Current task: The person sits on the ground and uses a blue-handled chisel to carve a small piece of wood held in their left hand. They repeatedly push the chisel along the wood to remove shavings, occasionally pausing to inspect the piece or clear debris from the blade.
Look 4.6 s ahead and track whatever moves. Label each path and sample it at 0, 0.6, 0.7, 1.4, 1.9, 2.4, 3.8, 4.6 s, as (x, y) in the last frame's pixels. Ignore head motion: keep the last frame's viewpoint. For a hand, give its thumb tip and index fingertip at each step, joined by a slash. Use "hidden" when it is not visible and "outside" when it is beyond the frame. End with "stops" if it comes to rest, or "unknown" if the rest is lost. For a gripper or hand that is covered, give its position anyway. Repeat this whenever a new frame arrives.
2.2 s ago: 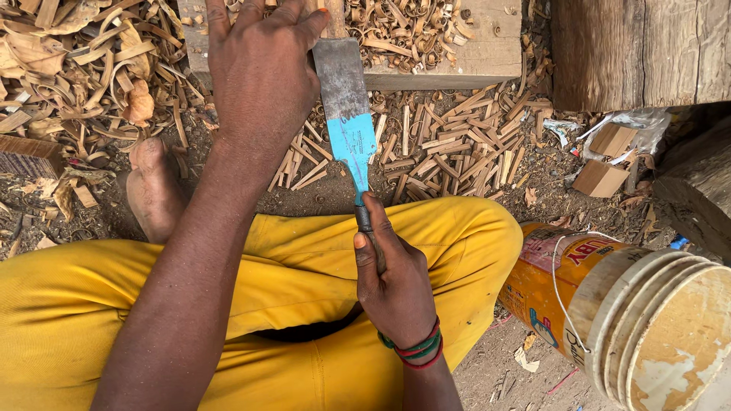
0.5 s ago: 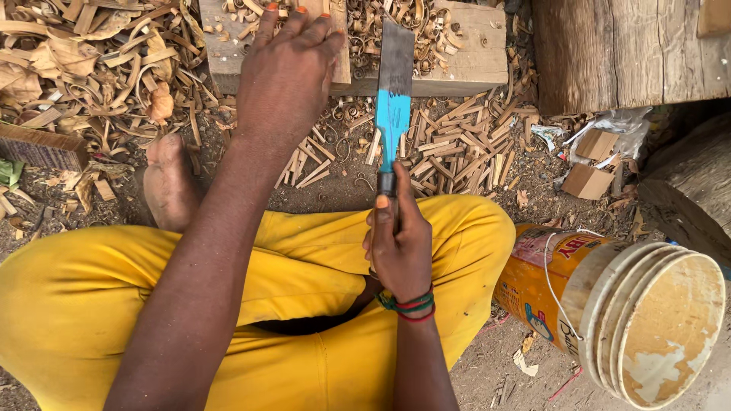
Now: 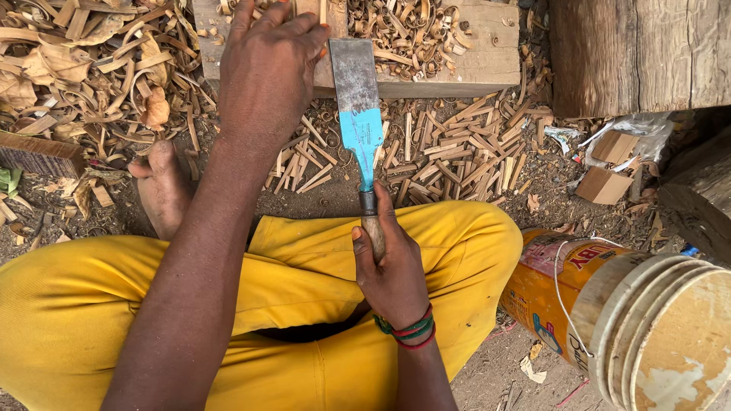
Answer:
wide chisel with blue-painted blade: (363, 154) (360, 157) (360, 158) (347, 153) (343, 134) (360, 115) (346, 134) (380, 153)
left hand: (314, 52)/(322, 33) (305, 42)/(320, 31) (303, 40)/(319, 28) (298, 57)/(318, 19) (330, 80)/(330, 56) (293, 55)/(312, 19) (322, 90)/(330, 69) (317, 62)/(326, 40)
right hand: (358, 232)/(379, 184) (354, 237)/(373, 189) (354, 239)/(371, 192) (342, 243)/(362, 187) (330, 220)/(347, 167) (345, 193)/(370, 146) (345, 219)/(358, 168) (362, 224)/(383, 182)

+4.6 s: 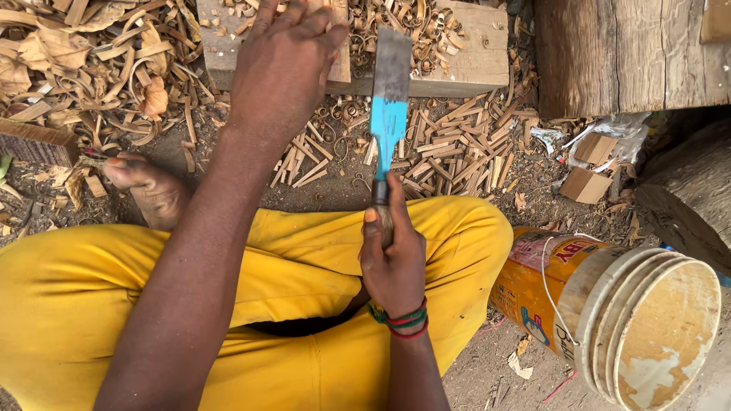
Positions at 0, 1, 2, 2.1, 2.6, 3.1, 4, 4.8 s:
wide chisel with blue-painted blade: (386, 144) (369, 157) (370, 154) (369, 156) (359, 155) (354, 147) (394, 127) (352, 134)
left hand: (326, 54)/(336, 32) (327, 52)/(332, 39) (326, 46)/(335, 36) (312, 45)/(334, 37) (312, 42)/(333, 37) (322, 75)/(340, 60) (292, 52)/(309, 20) (341, 103)/(340, 85)
right hand: (367, 212)/(388, 173) (360, 232)/(379, 187) (360, 229)/(378, 188) (361, 231)/(379, 190) (354, 235)/(371, 191) (346, 228)/(368, 179) (372, 206)/(394, 161) (341, 217)/(359, 167)

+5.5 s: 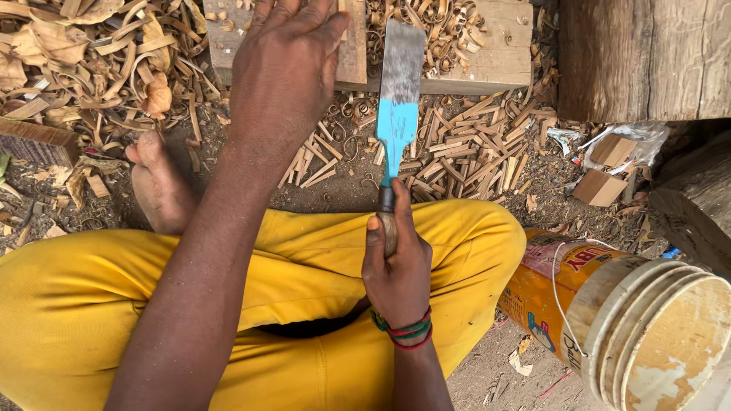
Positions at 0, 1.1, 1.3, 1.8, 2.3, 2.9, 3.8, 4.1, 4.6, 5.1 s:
wide chisel with blue-painted blade: (394, 145) (371, 165) (364, 161) (361, 159) (359, 142) (347, 103) (370, 163) (368, 154) (364, 144) (351, 112)
left hand: (333, 50)/(343, 21) (312, 55)/(344, 18) (310, 63)/(347, 15) (316, 61)/(346, 21) (349, 102)/(363, 67) (339, 74)/(362, 39) (316, 54)/(343, 19) (314, 56)/(344, 19) (350, 94)/(352, 71) (328, 72)/(347, 38)
right hand: (373, 220)/(395, 179) (365, 245)/(380, 205) (359, 243)/(375, 200) (356, 241)/(373, 196) (350, 236)/(367, 184) (329, 195)/(350, 142) (369, 243)/(382, 201) (364, 237)/(380, 188) (355, 232)/(371, 180) (330, 199)/(349, 143)

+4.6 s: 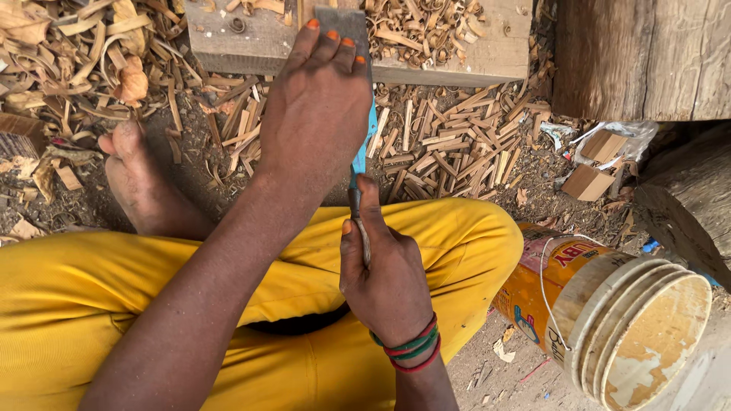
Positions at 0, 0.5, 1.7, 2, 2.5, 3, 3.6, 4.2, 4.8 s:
wide chisel with blue-painted blade: (359, 135) (345, 100) (362, 161) (365, 160) (366, 160) (369, 159) (363, 152) (346, 122) (390, 150)
left hand: (343, 80)/(346, 55) (320, 56)/(341, 18) (327, 20)/(340, 6) (316, 27)/(337, 7) (314, 30)/(322, 15) (328, 29)/(338, 8) (304, 26)/(335, 1) (325, 61)/(329, 31) (289, 30)/(282, 8)
right hand: (348, 228)/(365, 174) (323, 193)/(343, 134) (355, 237)/(375, 195) (357, 236)/(377, 193) (359, 235)/(379, 192) (358, 238)/(379, 193) (356, 234)/(373, 188) (335, 205)/(352, 148) (376, 230)/(393, 186)

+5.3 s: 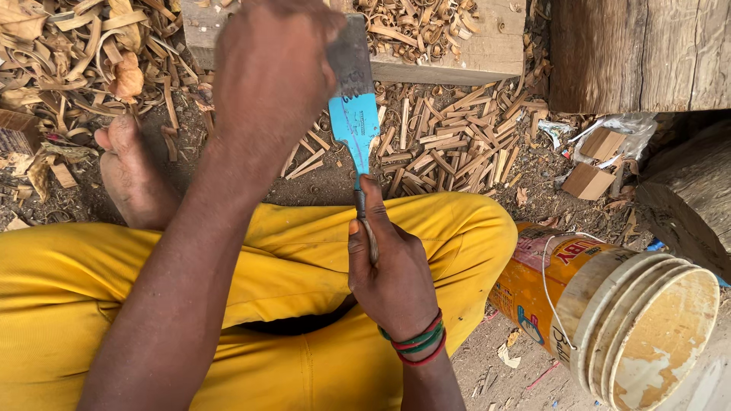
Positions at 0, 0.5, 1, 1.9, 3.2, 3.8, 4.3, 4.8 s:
wide chisel with blue-painted blade: (358, 139) (352, 125) (348, 115) (399, 158) (426, 198) (562, 209) (572, 196) (572, 197)
small wooden stick: (324, 2) (324, 2) (327, 9) (331, 22) hidden hidden hidden hidden
left hand: (306, 49)/(324, 32) (328, 83)/(340, 54) (325, 63)/(335, 43) (321, 22)/(332, 10) (255, 121)/(264, 99) (331, 134)/(333, 120) (354, 156)/(359, 144) (424, 151)/(423, 158)
right hand: (355, 227)/(370, 177) (344, 214)/(359, 159) (335, 199)/(349, 144) (383, 224)/(401, 190) (415, 251)/(428, 208) (531, 253)/(539, 214) (552, 257)/(541, 206) (548, 255)/(532, 217)

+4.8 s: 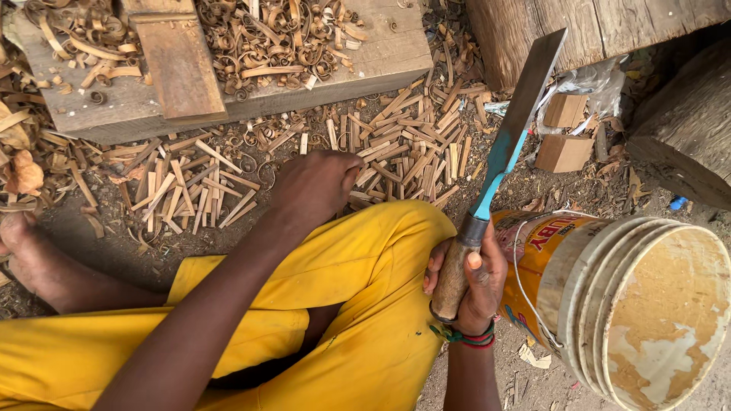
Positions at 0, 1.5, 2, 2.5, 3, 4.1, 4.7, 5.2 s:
wide chisel with blue-painted blade: (493, 183) (481, 182) (465, 181) (448, 177) (439, 175) (430, 163) stops
small wooden stick: hidden (322, 167) (256, 175) (214, 160) (190, 138) (169, 80) (153, 101) hidden
left hand: (346, 171)/(351, 177) (320, 165)/(326, 149) (241, 163)/(256, 139) (204, 148)/(204, 118) (208, 149)/(203, 117) (143, 49)/(130, 36) (191, 73)/(170, 57) (209, 90)/(191, 90)
right hand: (478, 254)/(465, 213) (451, 240)/(465, 195) (438, 239)/(452, 196) (433, 232)/(440, 197) (431, 229)/(443, 191) (424, 218)/(434, 183) stops

